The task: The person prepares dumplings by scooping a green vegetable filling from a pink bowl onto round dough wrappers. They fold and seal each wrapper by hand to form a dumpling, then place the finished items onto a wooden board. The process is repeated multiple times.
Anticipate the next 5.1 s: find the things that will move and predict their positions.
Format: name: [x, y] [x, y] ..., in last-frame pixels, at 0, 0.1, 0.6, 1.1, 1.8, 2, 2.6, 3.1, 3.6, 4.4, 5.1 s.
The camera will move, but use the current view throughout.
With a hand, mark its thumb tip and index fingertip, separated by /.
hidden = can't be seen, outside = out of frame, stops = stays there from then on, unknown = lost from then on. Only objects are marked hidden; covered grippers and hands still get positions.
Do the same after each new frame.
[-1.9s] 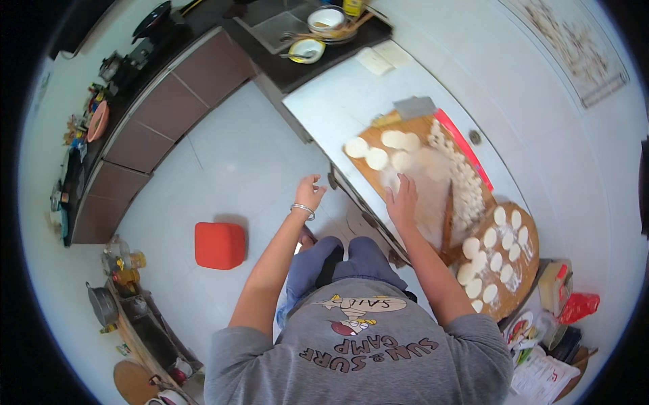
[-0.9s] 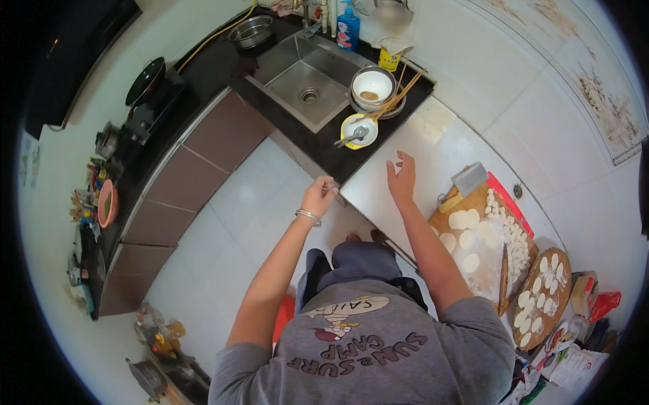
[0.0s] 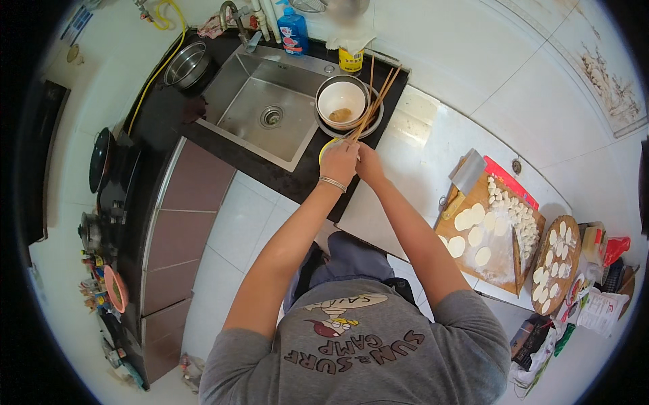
long metal spoon: [363, 157] [366, 155] [386, 148] [399, 149] [383, 164] [326, 179] [172, 261] [133, 274] [117, 274] [113, 275] [55, 254]
pink bowl of green filling: [116, 289] [116, 289] [116, 289] [116, 289] [116, 289] [116, 289] [116, 289] [116, 289] [116, 289] [125, 286] [129, 283]
left hand: [355, 152]/[354, 150] [355, 149]/[354, 147] [355, 149]/[354, 146] [351, 164]/[349, 158] [341, 184]/[338, 175] [301, 204]/[295, 197] [190, 294]/[186, 292] [158, 311]/[157, 311] [131, 310]/[131, 311] [120, 297]/[123, 302] [68, 255]/[65, 252]
right hand: [353, 154]/[350, 143] [353, 151]/[349, 143] [387, 153]/[384, 151] [415, 158]/[408, 155] [419, 164]/[406, 167] [371, 164]/[359, 169] [177, 238]/[179, 245] [127, 258]/[129, 263] [115, 262]/[116, 266] [112, 267]/[114, 269] [45, 240]/[45, 235]

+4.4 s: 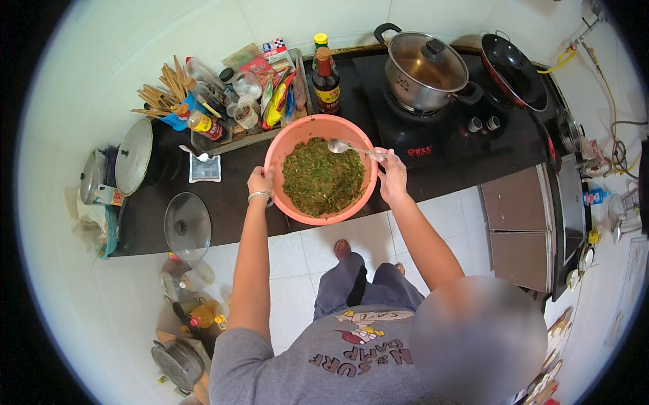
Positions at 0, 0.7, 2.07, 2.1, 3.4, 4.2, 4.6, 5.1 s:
long metal spoon: [356, 150] [579, 93] hidden hidden [380, 167] [363, 192] [421, 254] [473, 357]
pink bowl of green filling: [321, 170] [316, 167] [316, 167] [316, 167] [319, 169] [320, 185] [367, 234] [442, 311]
left hand: [272, 167]/[266, 176] [474, 56]/[470, 38] unknown
right hand: [391, 151]/[378, 151] [608, 78]/[596, 57] unknown

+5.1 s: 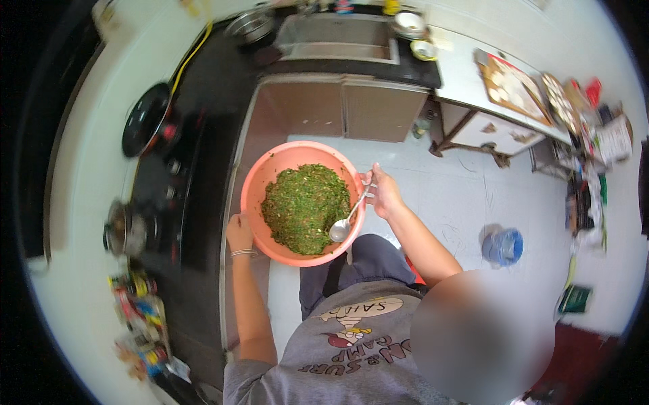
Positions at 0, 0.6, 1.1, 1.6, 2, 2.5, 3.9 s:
long metal spoon: [354, 211] [547, 385] [579, 225] [536, 126] [521, 73] [551, 94] [560, 111]
pink bowl of green filling: [303, 204] [543, 351] [555, 166] [501, 85] [484, 43] stops
round dough wrapper: hidden hidden [525, 74] [525, 74] [525, 74] [525, 74] [484, 110]
left hand: [243, 213]/[244, 220] [278, 222]/[214, 256] [466, 92]/[433, 111] [436, 59]/[408, 71] [423, 35]/[390, 42] [542, 102]/[531, 88] [481, 99]/[472, 94]
right hand: [376, 164]/[369, 180] [603, 313]/[594, 342] [593, 186]/[595, 200] [543, 95]/[544, 104] [524, 56]/[528, 56] [566, 98]/[563, 96] [575, 121]/[569, 119]

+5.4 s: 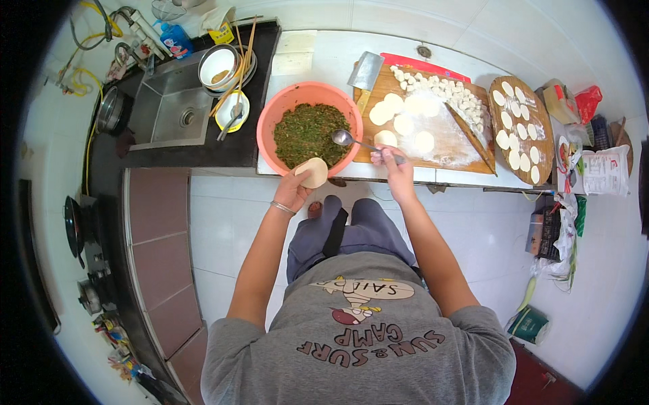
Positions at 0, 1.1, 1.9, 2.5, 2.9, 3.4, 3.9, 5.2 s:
long metal spoon: [365, 146] [342, 163] [345, 166] [337, 173] [332, 173] [340, 154] [336, 151] [331, 158]
round dough wrapper: [312, 172] [292, 159] [289, 153] [290, 155] [289, 156] [288, 153] [308, 148] [306, 150]
left hand: [307, 170]/[314, 162] [284, 152]/[293, 150] [280, 143]/[291, 141] [281, 145]/[290, 142] [279, 146]/[289, 144] [276, 143]/[287, 142] [289, 130]/[311, 134] [288, 129]/[312, 136]
right hand: [385, 151]/[376, 147] [355, 167]/[350, 168] [372, 171]/[363, 170] [345, 174]/[343, 170] [335, 175]/[331, 172] [361, 151]/[352, 153] [361, 158]/[353, 155] [357, 164]/[351, 161]

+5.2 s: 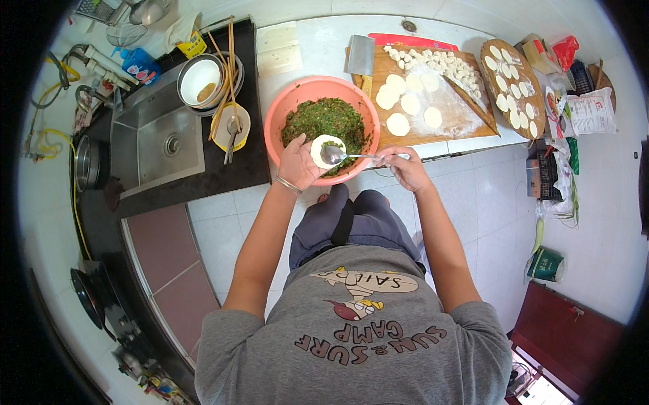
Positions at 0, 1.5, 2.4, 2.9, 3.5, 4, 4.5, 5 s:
long metal spoon: [360, 156] [372, 149] [374, 147] [358, 170] [358, 170] [357, 164] [358, 141] [365, 152]
round dough wrapper: [328, 152] [321, 147] [312, 152] [306, 158] [305, 157] [302, 156] [319, 149] [330, 146]
left hand: [305, 135]/[332, 136] [299, 134]/[323, 131] [291, 139]/[311, 135] [286, 146]/[301, 139] [285, 146]/[301, 139] [283, 145]/[297, 138] [297, 134]/[321, 133] [306, 128]/[334, 128]
right hand: [388, 157]/[381, 155] [391, 159]/[382, 155] [389, 157]/[383, 151] [364, 174]/[361, 168] [363, 171]/[360, 167] [367, 157]/[363, 161] [386, 143]/[377, 142] [391, 156]/[385, 154]

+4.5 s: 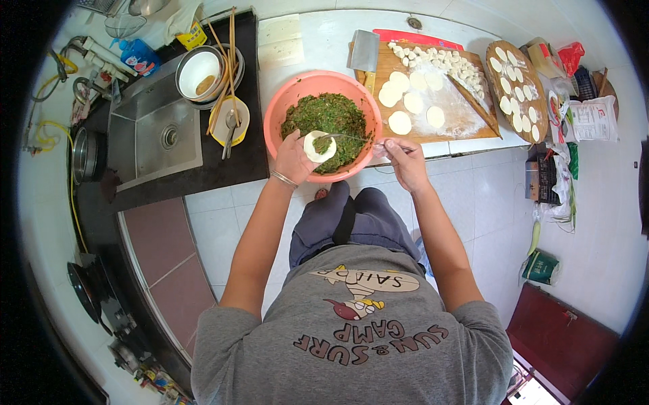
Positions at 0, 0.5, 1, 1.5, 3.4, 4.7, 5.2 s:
round dough wrapper: [319, 146] [331, 143] [329, 141] [328, 140] [340, 147] stops
left hand: [298, 130]/[322, 129] [307, 124]/[336, 125] [305, 122]/[335, 123] [304, 121]/[333, 122] [334, 128]/[345, 134] [330, 128]/[351, 139] [331, 132]/[351, 142]
right hand: [389, 143]/[379, 141] [393, 156]/[387, 153] [394, 150]/[387, 147] [400, 143]/[392, 138] [354, 151]/[355, 146] [362, 155]/[365, 138] [356, 157]/[358, 148]

